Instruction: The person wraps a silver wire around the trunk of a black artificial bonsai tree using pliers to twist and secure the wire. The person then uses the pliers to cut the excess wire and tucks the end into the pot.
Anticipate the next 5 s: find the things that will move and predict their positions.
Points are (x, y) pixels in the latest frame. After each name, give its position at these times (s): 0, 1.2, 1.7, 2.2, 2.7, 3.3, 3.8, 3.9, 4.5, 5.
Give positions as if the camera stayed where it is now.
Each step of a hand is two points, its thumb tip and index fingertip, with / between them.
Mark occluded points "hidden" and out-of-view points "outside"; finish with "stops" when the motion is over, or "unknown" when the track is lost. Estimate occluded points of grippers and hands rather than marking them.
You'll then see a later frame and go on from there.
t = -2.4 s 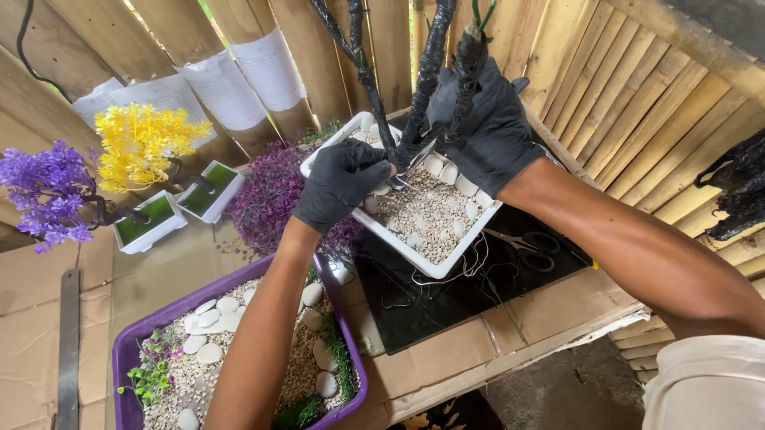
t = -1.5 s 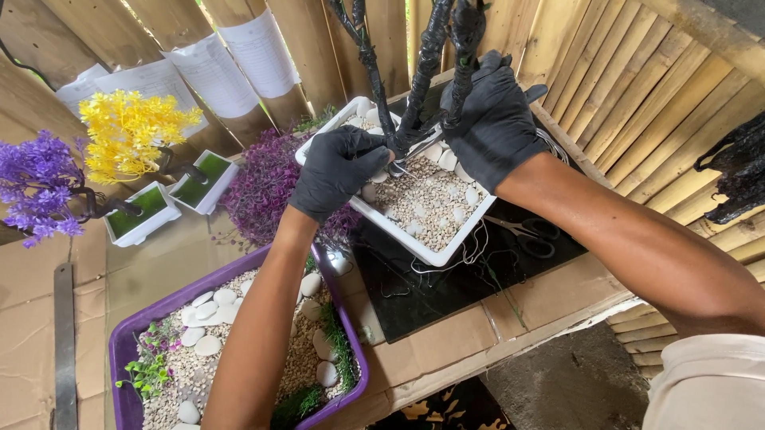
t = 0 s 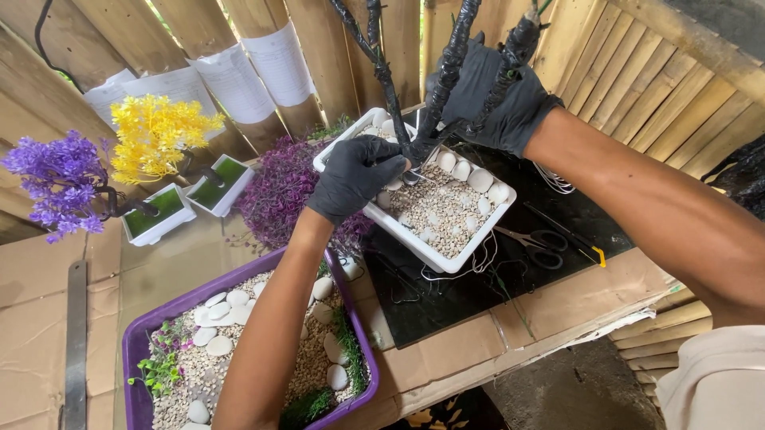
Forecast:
needle-nose pliers with orange and black handles: (447, 131) (443, 139) (443, 142) (446, 129) (443, 133) (444, 132) (433, 135) (434, 132) (445, 134) (446, 231)
right hand: (483, 49)/(456, 54) (476, 75)/(472, 84) (461, 79)/(464, 91) (467, 57)/(463, 65) (482, 68)/(452, 66) (468, 72)/(455, 82) (510, 76)/(492, 53) (511, 70)/(476, 54) (468, 68)/(466, 88) (542, 63)/(545, 76)

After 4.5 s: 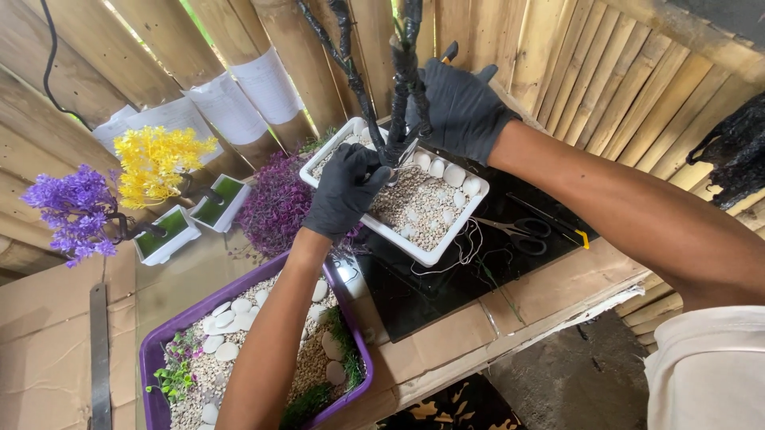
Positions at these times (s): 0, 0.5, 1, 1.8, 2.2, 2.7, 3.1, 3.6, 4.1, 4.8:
needle-nose pliers with orange and black handles: (416, 139) (427, 230) (437, 312) (424, 303) (431, 300) stops
right hand: (429, 75)/(429, 94) (496, 64)/(500, 75) (445, 324)/(452, 306) (406, 316)/(421, 286) (415, 186)/(416, 167) (398, 178)/(422, 190) (403, 181)/(416, 181) (424, 172)/(409, 167) (393, 175)/(409, 170) (400, 160)/(417, 147)

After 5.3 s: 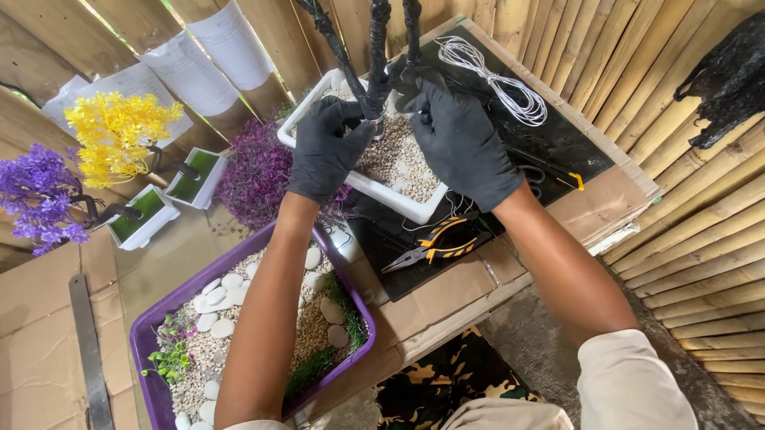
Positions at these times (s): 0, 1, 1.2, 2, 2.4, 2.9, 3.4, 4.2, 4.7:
left hand: (375, 125)/(373, 116) (368, 123)/(367, 116) (371, 122)/(368, 131) (376, 125)/(371, 106) (379, 128)/(382, 108) (376, 130)/(381, 110) (379, 125)/(374, 106) (386, 122)/(369, 112) (388, 117)/(375, 110)
right hand: (408, 110)/(399, 84) (388, 129)/(382, 107) (394, 120)/(389, 101) (386, 121)/(398, 114) (387, 133)/(387, 106) (392, 131)/(389, 105) (390, 134)/(386, 103) (406, 132)/(392, 109) (406, 126)/(391, 102)

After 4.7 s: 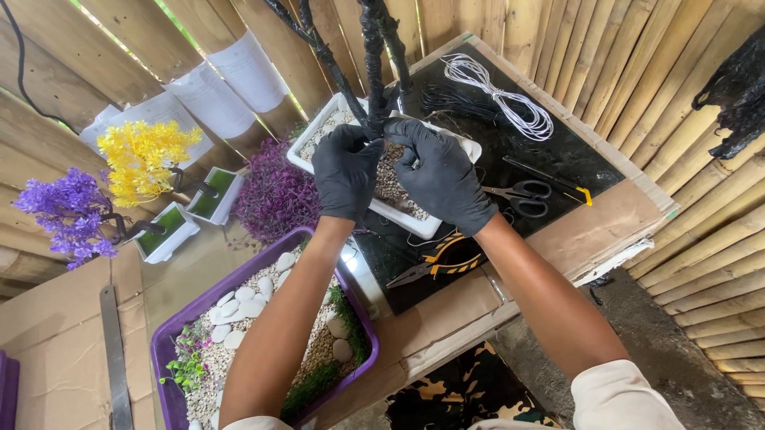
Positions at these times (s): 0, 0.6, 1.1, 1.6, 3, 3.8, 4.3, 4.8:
needle-nose pliers with orange and black handles: (432, 265) (432, 265) (432, 265) (432, 265) (431, 267) (463, 143) (439, 145) (430, 146)
black artificial bonsai in a white pebble-filled pot: (382, 161) (382, 161) (384, 163) (385, 153) (384, 144) stops
left hand: (388, 140)/(376, 134) (379, 154)/(369, 135) (330, 148)/(318, 123) (338, 161)/(311, 144) (394, 158)/(365, 124) (374, 156)/(368, 119) (366, 152)/(364, 129) (366, 152)/(367, 125)
right hand: (402, 151)/(387, 129) (392, 158)/(388, 131) (400, 199)/(415, 158) (432, 184)/(422, 135) (438, 281)/(453, 262) (482, 167)/(448, 207) (437, 173)/(451, 162) (431, 174)/(434, 152)

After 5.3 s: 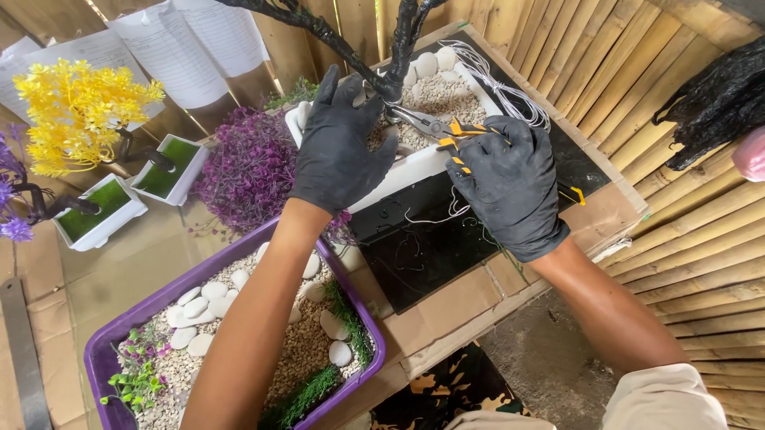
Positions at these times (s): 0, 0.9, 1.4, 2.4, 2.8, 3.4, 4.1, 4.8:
needle-nose pliers with orange and black handles: (448, 133) (432, 137) (429, 142) (430, 150) (437, 148) (428, 143) stops
left hand: (394, 133)/(389, 100) (395, 137)/(386, 101) (394, 147)/(385, 100) (379, 148)/(384, 94) (376, 142)/(391, 96) stops
right hand: (451, 161)/(461, 143) (429, 153)/(455, 167) (423, 167)/(441, 170) (425, 171)/(443, 168) (427, 171)/(457, 165) (422, 168)/(448, 162) stops

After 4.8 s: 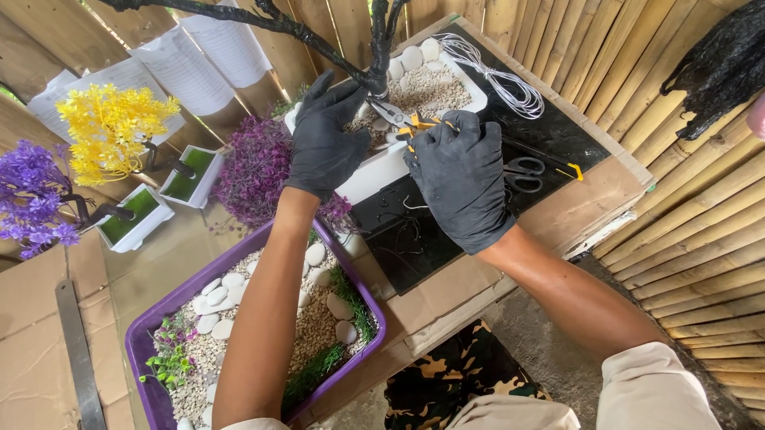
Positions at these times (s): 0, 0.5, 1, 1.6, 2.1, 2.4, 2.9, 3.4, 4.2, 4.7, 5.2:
needle-nose pliers with orange and black handles: (409, 124) (409, 124) (410, 124) (408, 125) (410, 122) (415, 117) (420, 110) (423, 104) (420, 78) (418, 81) (427, 70)
left hand: (361, 132)/(373, 87) (368, 132)/(369, 90) (361, 131)/(373, 87) (361, 133)/(369, 90) (364, 125)/(374, 90) (364, 110)/(376, 90) (392, 100)/(376, 79) (382, 102)/(383, 88) (380, 102)/(378, 88) (381, 103)/(378, 88) (380, 95)/(380, 90)
right hand: (406, 149)/(427, 146) (404, 153)/(431, 145) (406, 148)/(430, 144) (401, 145)/(434, 114) (408, 133)/(438, 127) (422, 131)/(442, 120) (432, 128)/(440, 108) (427, 118)/(449, 108) (437, 68)/(461, 68) (453, 44)/(458, 60) (436, 76)/(437, 54)

